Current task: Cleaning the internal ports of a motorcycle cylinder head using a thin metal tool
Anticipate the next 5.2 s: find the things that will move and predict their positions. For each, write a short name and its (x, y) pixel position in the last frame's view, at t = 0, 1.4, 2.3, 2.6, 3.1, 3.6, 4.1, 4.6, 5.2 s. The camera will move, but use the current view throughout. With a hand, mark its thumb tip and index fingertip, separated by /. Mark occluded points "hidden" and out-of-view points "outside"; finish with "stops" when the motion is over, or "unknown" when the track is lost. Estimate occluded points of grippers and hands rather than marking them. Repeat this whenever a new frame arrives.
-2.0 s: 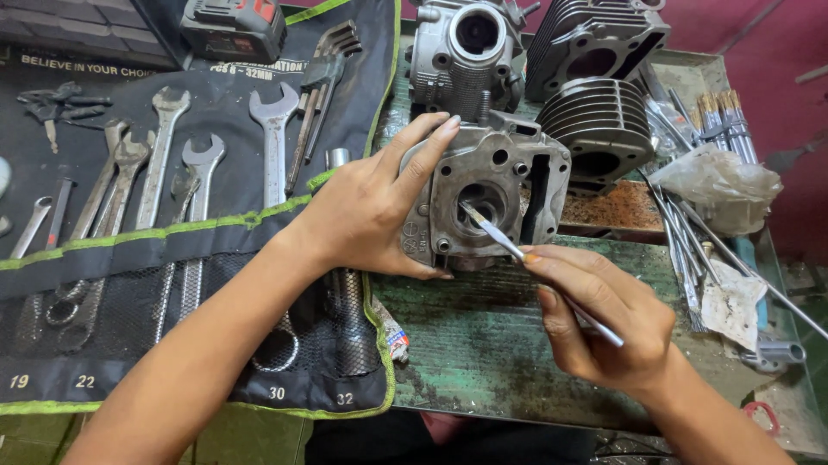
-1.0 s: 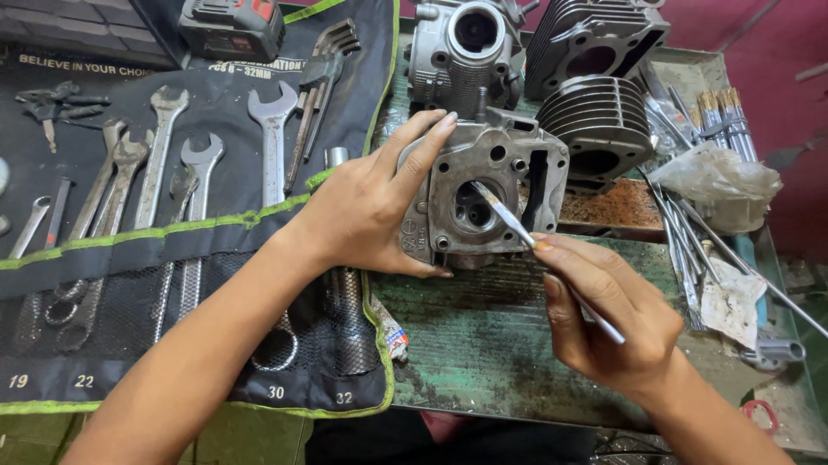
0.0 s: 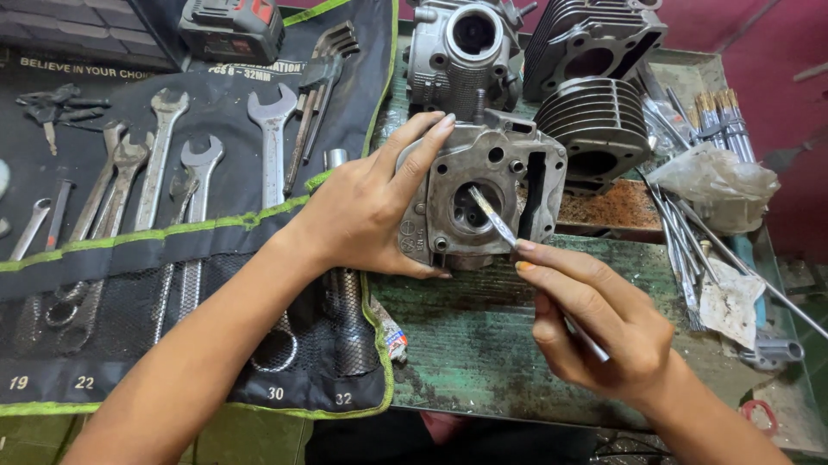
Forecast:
right hand: (543, 307)/(528, 269) (549, 299)/(526, 270) (543, 293)/(515, 272) (546, 291)/(523, 268) (547, 294)/(519, 271) (553, 311)/(528, 270) (545, 296)/(521, 262) stops

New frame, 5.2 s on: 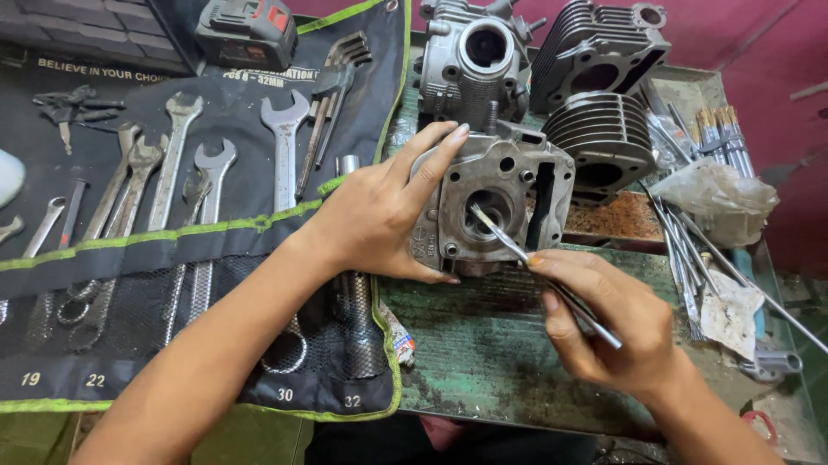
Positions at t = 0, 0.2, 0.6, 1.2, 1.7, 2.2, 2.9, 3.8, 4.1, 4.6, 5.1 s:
thin silver-handled brush: (546, 275) (551, 276) (538, 280) (540, 282) (542, 277) (559, 275) (541, 278) (563, 274) (562, 271) (555, 273) (555, 273)
right hand: (551, 301)/(541, 268) (554, 305)/(544, 270) (542, 307)/(530, 273) (546, 306)/(533, 275) (548, 300)/(533, 271) (566, 294)/(556, 269) (542, 294)/(528, 268) (559, 286)/(552, 261) (561, 284)/(552, 257) (552, 285)/(539, 263) (554, 287)/(543, 262)

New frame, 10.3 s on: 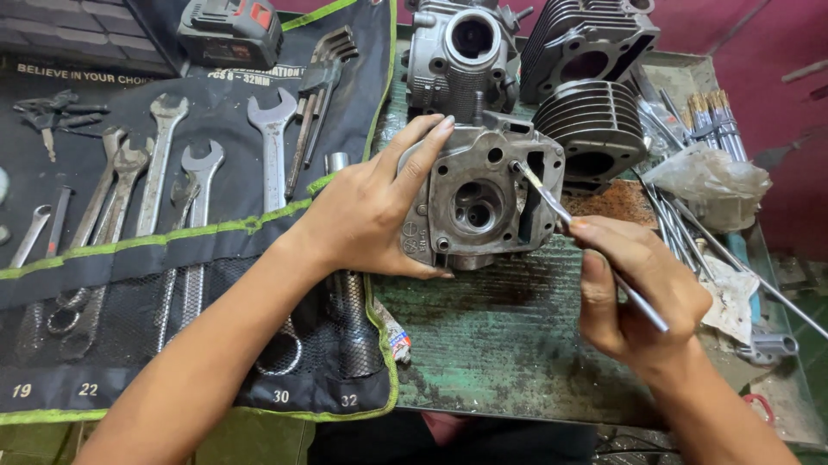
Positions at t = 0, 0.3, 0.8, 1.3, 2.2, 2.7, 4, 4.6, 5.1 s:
thin silver-handled brush: (591, 245) (592, 248) (591, 249) (566, 252) (568, 232) (571, 244) (570, 248) (591, 258) (596, 248)
right hand: (592, 257)/(580, 231) (593, 259)/(582, 236) (592, 261)/(580, 235) (563, 265)/(558, 237) (564, 246)/(557, 217) (573, 260)/(561, 228) (567, 260)/(560, 236) (591, 270)/(585, 243) (592, 256)/(586, 235)

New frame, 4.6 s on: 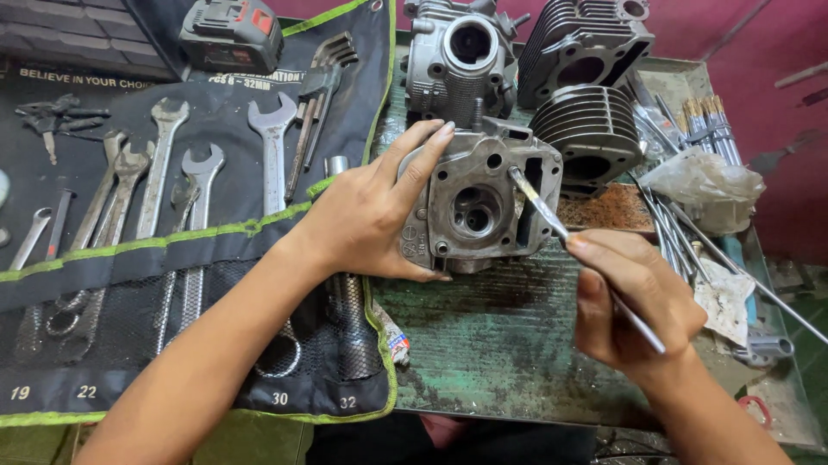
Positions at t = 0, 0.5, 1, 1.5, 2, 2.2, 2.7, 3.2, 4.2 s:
thin silver-handled brush: (587, 260) (592, 250) (611, 262) (605, 250) (599, 253) (614, 282) (640, 287) (600, 281) (618, 282)
right hand: (588, 272)/(581, 245) (588, 258)/(583, 237) (613, 252)/(601, 250) (605, 243)/(595, 237) (597, 252)/(588, 245) (605, 265)/(596, 277) (637, 280)/(616, 272) (596, 271)/(585, 278) (621, 286)/(600, 266)

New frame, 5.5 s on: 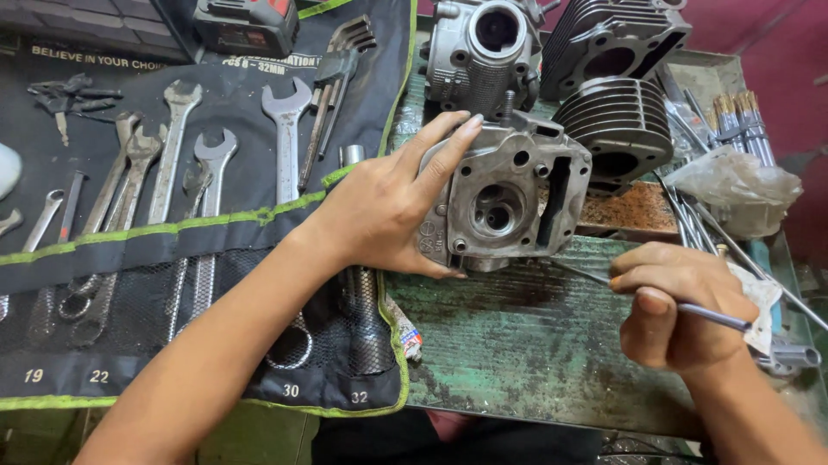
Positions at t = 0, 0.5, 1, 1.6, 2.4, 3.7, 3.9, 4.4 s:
thin silver-handled brush: (646, 292) (667, 296) (635, 284) (664, 302) (669, 304) (644, 301) (649, 285) (647, 302)
right hand: (656, 292)/(624, 282) (681, 299)/(648, 279) (636, 287)/(613, 270) (676, 304)/(642, 286) (681, 304)/(647, 288) (647, 294)/(623, 290) (655, 289)/(633, 271) (650, 297)/(627, 289)

